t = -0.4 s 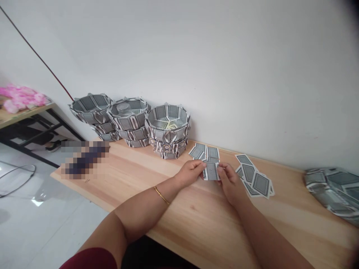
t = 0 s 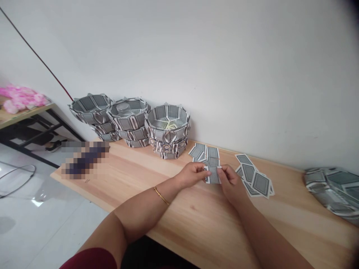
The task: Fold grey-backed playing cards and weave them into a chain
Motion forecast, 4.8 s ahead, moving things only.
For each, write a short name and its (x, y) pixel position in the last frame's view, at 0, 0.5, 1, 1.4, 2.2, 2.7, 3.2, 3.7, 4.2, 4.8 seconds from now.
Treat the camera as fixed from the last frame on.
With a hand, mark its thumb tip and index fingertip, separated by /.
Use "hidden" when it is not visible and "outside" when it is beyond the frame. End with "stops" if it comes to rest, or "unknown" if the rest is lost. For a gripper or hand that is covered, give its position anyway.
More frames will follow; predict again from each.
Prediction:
folded grey-backed playing card piece: (213, 175) (211, 177) (211, 179) (209, 170) (210, 167) (212, 169) (213, 174) (208, 181) (208, 184) (207, 181)
right hand: (218, 169)/(217, 174) (217, 171)/(217, 178) (216, 171)/(217, 179) (215, 171)/(217, 178) (213, 173)/(215, 181) (214, 175)/(215, 184) (219, 170)/(216, 173) (213, 173)/(216, 181) (213, 176)/(217, 185) (214, 175)/(219, 186)

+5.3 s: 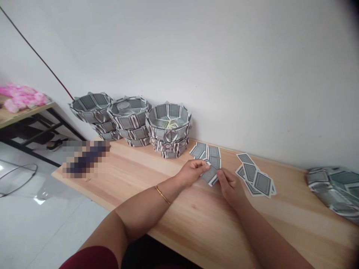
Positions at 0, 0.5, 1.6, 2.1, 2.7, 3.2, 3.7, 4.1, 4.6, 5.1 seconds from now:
folded grey-backed playing card piece: (210, 176) (212, 183) (215, 176) (213, 180) (207, 179) (208, 176) (209, 176) (214, 170) (212, 166) (214, 165)
left hand: (211, 166)/(207, 171) (217, 174)/(213, 176) (214, 169)/(209, 173) (216, 173)/(211, 176) (213, 170)/(211, 171) (210, 166)/(206, 171) (209, 164)/(206, 169) (210, 164)/(210, 170) (210, 164)/(206, 171) (214, 169)/(210, 175)
right hand: (218, 172)/(221, 183) (216, 173)/(221, 184) (222, 170)/(220, 176) (218, 170)/(217, 176) (214, 172)/(214, 178) (216, 171)/(216, 177) (217, 171)/(218, 180) (221, 168)/(222, 177) (215, 173)/(217, 180) (216, 171)/(219, 180)

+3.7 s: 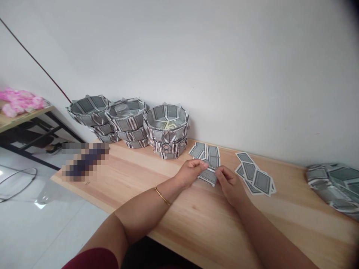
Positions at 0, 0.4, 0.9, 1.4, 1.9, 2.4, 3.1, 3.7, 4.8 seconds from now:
folded grey-backed playing card piece: (208, 176) (213, 170) (211, 166) (213, 165) (212, 165) (213, 168) (213, 170) (213, 168) (210, 176)
left hand: (208, 164)/(205, 169) (209, 164)/(209, 170) (208, 164)/(205, 171) (212, 169)/(209, 175) (212, 169)/(209, 176) (214, 174)/(210, 177) (211, 176)/(212, 181) (214, 172)/(210, 178) (208, 165)/(209, 172)
right hand: (216, 171)/(217, 180) (220, 168)/(221, 177) (214, 173)/(216, 180) (215, 171)/(218, 180) (215, 172)/(218, 182) (215, 174)/(217, 185) (218, 175)/(218, 189) (215, 173)/(221, 186) (218, 172)/(223, 183)

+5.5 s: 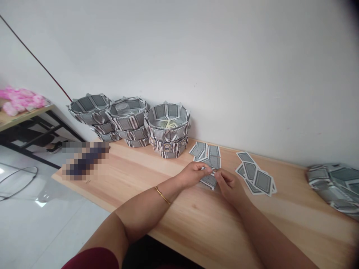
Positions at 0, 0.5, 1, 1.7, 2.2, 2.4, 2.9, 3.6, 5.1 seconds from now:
left hand: (214, 170)/(212, 176) (213, 169)/(211, 175) (213, 169)/(213, 174) (212, 170)/(208, 172) (215, 176)/(211, 176) (215, 175)/(212, 175) (210, 166)/(208, 166) (212, 170)/(209, 173) (216, 176)/(210, 179)
right hand: (215, 173)/(220, 184) (216, 173)/(221, 183) (219, 171)/(220, 181) (218, 171)/(220, 181) (214, 173)/(217, 182) (215, 173)/(218, 182) (219, 170)/(221, 179) (213, 173)/(217, 182) (213, 172)/(212, 169)

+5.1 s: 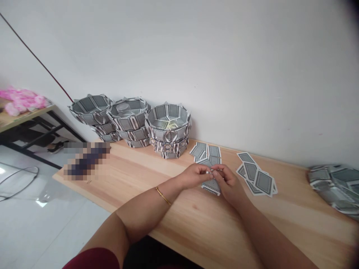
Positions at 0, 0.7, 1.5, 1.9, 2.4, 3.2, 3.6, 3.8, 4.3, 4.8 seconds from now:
folded grey-backed playing card piece: (211, 185) (210, 176) (211, 179) (212, 178) stops
left hand: (217, 177)/(210, 180) (211, 167)/(206, 171) (215, 172)/(211, 175) (213, 168)/(209, 175) (214, 170)/(212, 169) (215, 172)/(213, 175) stops
right hand: (214, 173)/(212, 170) (216, 171)/(217, 178) (217, 172)/(219, 181) (218, 171)/(220, 180) (219, 171)/(221, 181) (219, 171)/(220, 180) (219, 171)/(220, 180) (219, 171)/(220, 180) (218, 171)/(219, 180) (218, 170)/(219, 178)

